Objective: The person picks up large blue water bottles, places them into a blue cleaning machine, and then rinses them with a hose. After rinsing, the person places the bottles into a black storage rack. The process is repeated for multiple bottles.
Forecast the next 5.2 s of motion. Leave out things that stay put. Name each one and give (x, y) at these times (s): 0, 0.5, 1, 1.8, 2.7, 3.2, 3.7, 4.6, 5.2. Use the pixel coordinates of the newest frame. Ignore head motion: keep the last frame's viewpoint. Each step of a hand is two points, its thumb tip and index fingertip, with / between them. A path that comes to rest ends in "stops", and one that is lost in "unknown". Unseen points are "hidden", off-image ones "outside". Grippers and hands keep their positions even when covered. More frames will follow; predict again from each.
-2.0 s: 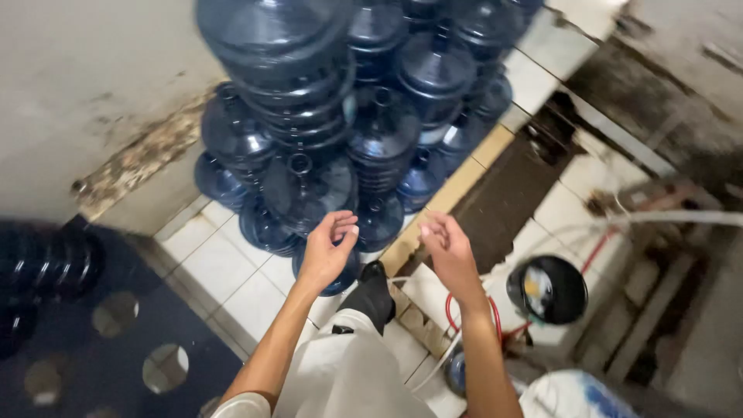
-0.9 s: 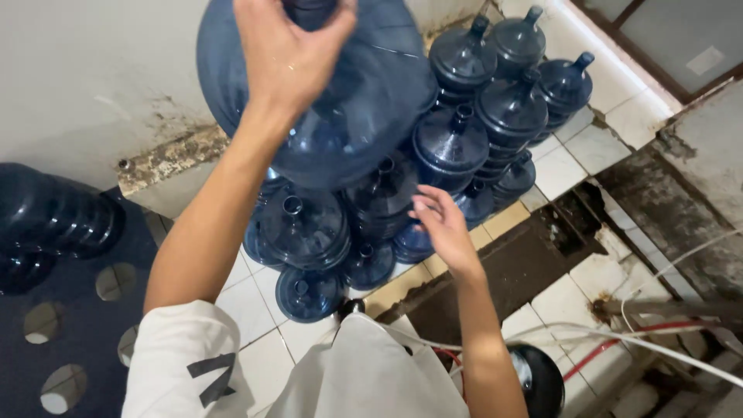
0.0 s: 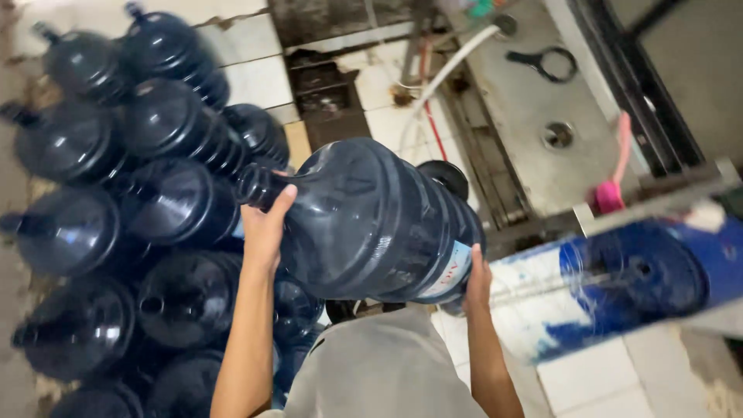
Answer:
large blue water bottle: (371, 226) (441, 205) (504, 156) (468, 289) (432, 353) (486, 331) (540, 314) (600, 300) (624, 301)
left hand: (291, 189)/(279, 176) (384, 120)/(381, 113) (485, 21)/(478, 19) (597, 224)/(584, 229) (530, 333)/(512, 327) (580, 301)/(565, 299) (625, 281)/(602, 275) outside outside
right hand: (477, 247)/(465, 244) (535, 269)/(520, 270) (572, 266)/(553, 265) (394, 377)/(369, 375) (380, 397)/(348, 387) (437, 373)/(409, 374) (521, 359)/(487, 376) (572, 319)/(539, 348) (587, 321)/(560, 355)

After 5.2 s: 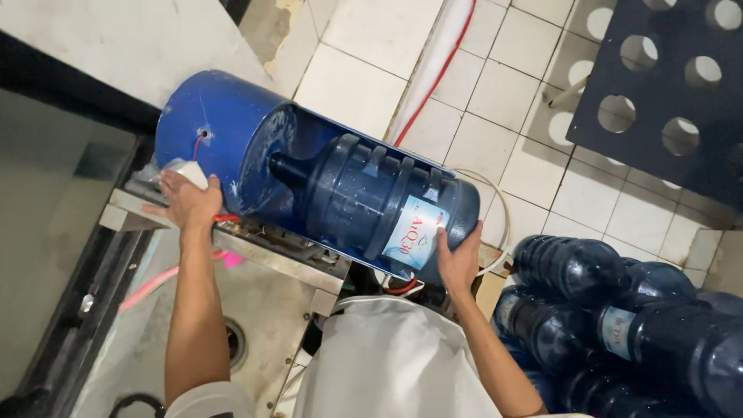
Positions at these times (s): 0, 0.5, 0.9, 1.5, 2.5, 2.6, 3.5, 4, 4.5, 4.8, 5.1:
large blue water bottle: (383, 207) (376, 208) (386, 199) (380, 202) (386, 200) (387, 201) (380, 203) (379, 195) (386, 188) (386, 193) (381, 202)
left hand: (215, 179)/(161, 171) (199, 199)/(155, 185) (212, 181)/(168, 165) (211, 173)/(171, 159) (353, 150)/(343, 132) (353, 150)/(342, 131) (319, 224)/(293, 183) (324, 202)/(295, 162) (352, 137)/(328, 122) (353, 141)/(330, 126) (346, 153)/(324, 138)
right hand: (440, 230)/(483, 220) (444, 193)/(483, 195) (459, 177)/(467, 187) (457, 190)/(489, 193) (456, 176)/(479, 187) (457, 176)/(479, 187) (428, 253)/(472, 238) (437, 227)/(479, 213) (458, 174)/(494, 170) (456, 183)/(489, 180) (452, 194)/(483, 189)

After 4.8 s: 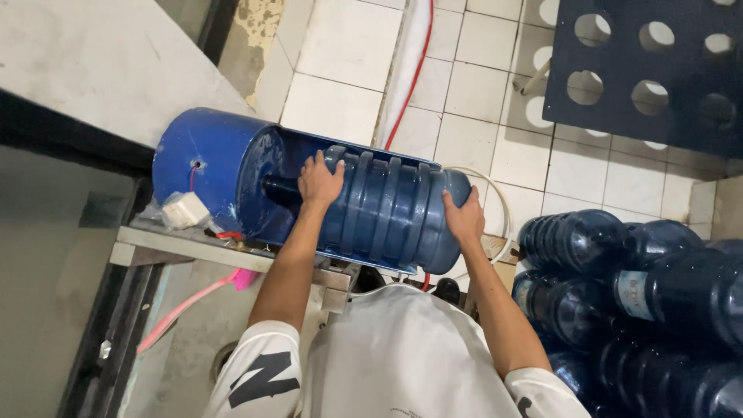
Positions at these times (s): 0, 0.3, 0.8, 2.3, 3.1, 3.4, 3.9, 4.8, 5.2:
large blue water bottle: (377, 209) (376, 216) (381, 223) (380, 220) (498, 242) (575, 276) (628, 315) (445, 367) (301, 327)
left hand: (341, 163)/(318, 151) (335, 174)/(313, 162) (320, 221)/(293, 193) (238, 192)/(226, 186) (410, 209)/(424, 215) (470, 233)/(484, 236) (508, 295)/(526, 296) outside outside
right hand: (444, 193)/(476, 187) (441, 204)/(471, 196) (426, 259)/(466, 243) (431, 246)/(460, 241) (584, 289)/(623, 285) (679, 333)/(739, 334) outside outside outside

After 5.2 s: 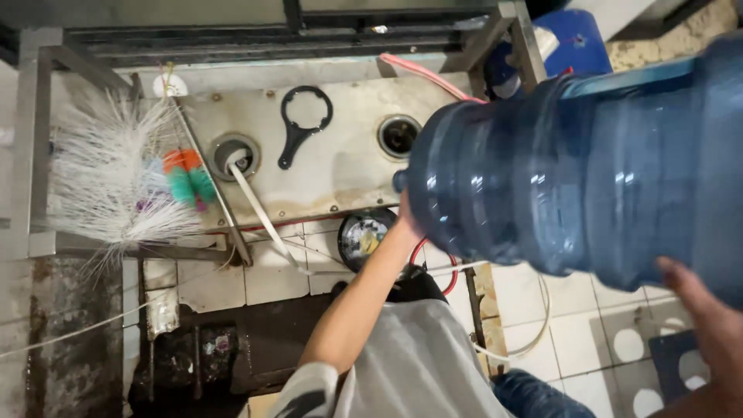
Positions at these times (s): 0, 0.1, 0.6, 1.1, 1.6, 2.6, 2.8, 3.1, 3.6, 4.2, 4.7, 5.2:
large blue water bottle: (580, 180) (581, 161) (555, 67) (465, 78) (453, 74) (446, 89) stops
white hose: (261, 217) (261, 217) (261, 217) (261, 217) (261, 217) (266, 224) (262, 222) (283, 209) (271, 220) (274, 192) (297, 176) (383, 177)
left hand: (423, 172)/(442, 171) (435, 151)/(453, 153) (417, 129)/(434, 131) (403, 167)/(401, 167) (303, 176)/(283, 176) (244, 189)/(252, 194) (251, 201)/(255, 203) (255, 176)/(261, 179) (265, 203)/(276, 202) (283, 205)/(290, 199) (268, 144)/(284, 144) (353, 87)/(357, 98)
right hand: (655, 280)/(695, 247) (669, 239)/(684, 226) (576, 107)/(662, 13) (518, 132)/(514, 78) (506, 139)/(490, 94) (338, 218)/(318, 199) (313, 243)/(302, 232) (285, 252)/(299, 224) (281, 202)/(284, 193) (250, 175)/(263, 181) (292, 189)/(297, 198) (409, 263)/(402, 271)

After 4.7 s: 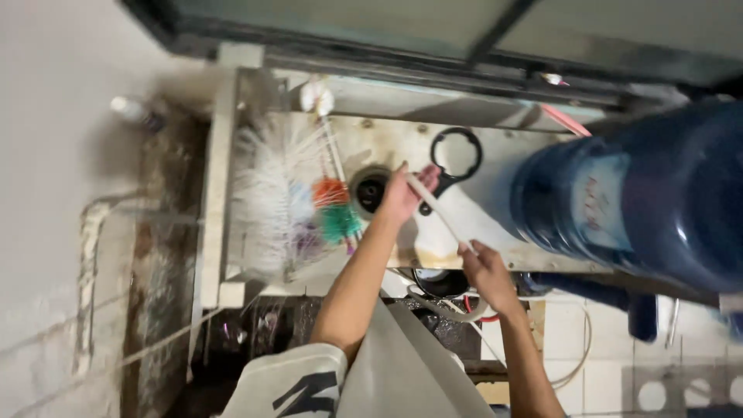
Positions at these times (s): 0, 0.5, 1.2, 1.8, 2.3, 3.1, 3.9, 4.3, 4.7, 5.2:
white hose: (441, 217) (683, 319) outside outside outside outside outside (716, 358) (735, 388) (662, 323)
left hand: (403, 165)/(422, 170) (637, 197)/(628, 205) outside outside outside outside outside outside (723, 125)/(704, 73) (640, 154)/(617, 129)
right hand: (464, 249)/(459, 255) (606, 381)/(589, 382) outside outside outside outside outside outside outside outside

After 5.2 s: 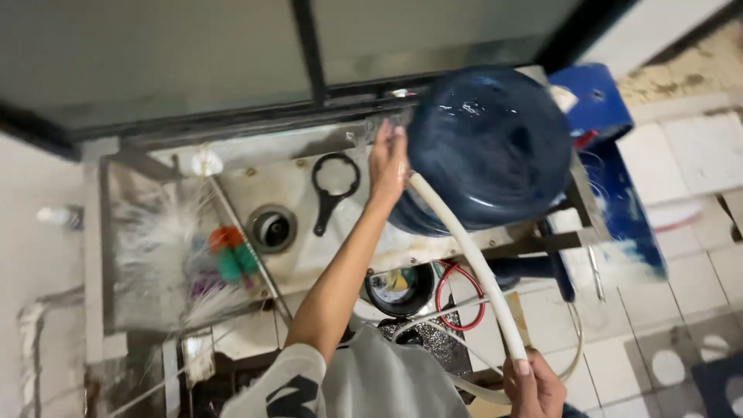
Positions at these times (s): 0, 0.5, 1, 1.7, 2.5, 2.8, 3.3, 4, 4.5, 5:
large blue water bottle: (482, 151) (482, 151) (482, 151) (482, 151) (482, 151) (482, 151) (482, 151) (482, 151) (459, 126) (469, 133)
white hose: (476, 261) (340, 257) (283, 248) (279, 258) (270, 268) (271, 281) stops
red valve handle: (584, 139) (584, 139) (584, 139) (584, 139) (584, 139) (584, 139) (584, 139) (581, 125) (600, 126) (633, 129)
left hand: (404, 133)/(394, 119) (313, 234)/(297, 211) (295, 271)/(294, 264) (304, 291)/(297, 288) (307, 301)/(277, 300) (346, 298)/(315, 286) (469, 161)/(424, 135) (470, 131)/(432, 107) (473, 148)/(453, 108) (456, 142)/(437, 96)
right hand: (524, 358)/(509, 367) (373, 289)/(376, 301) (288, 253)/(301, 255) (275, 252)/(289, 238) (286, 273)/(295, 253) (385, 283)/(381, 269) (607, 123)/(623, 106) (585, 113)/(578, 119) (594, 120)/(599, 105) (538, 144)/(547, 111)

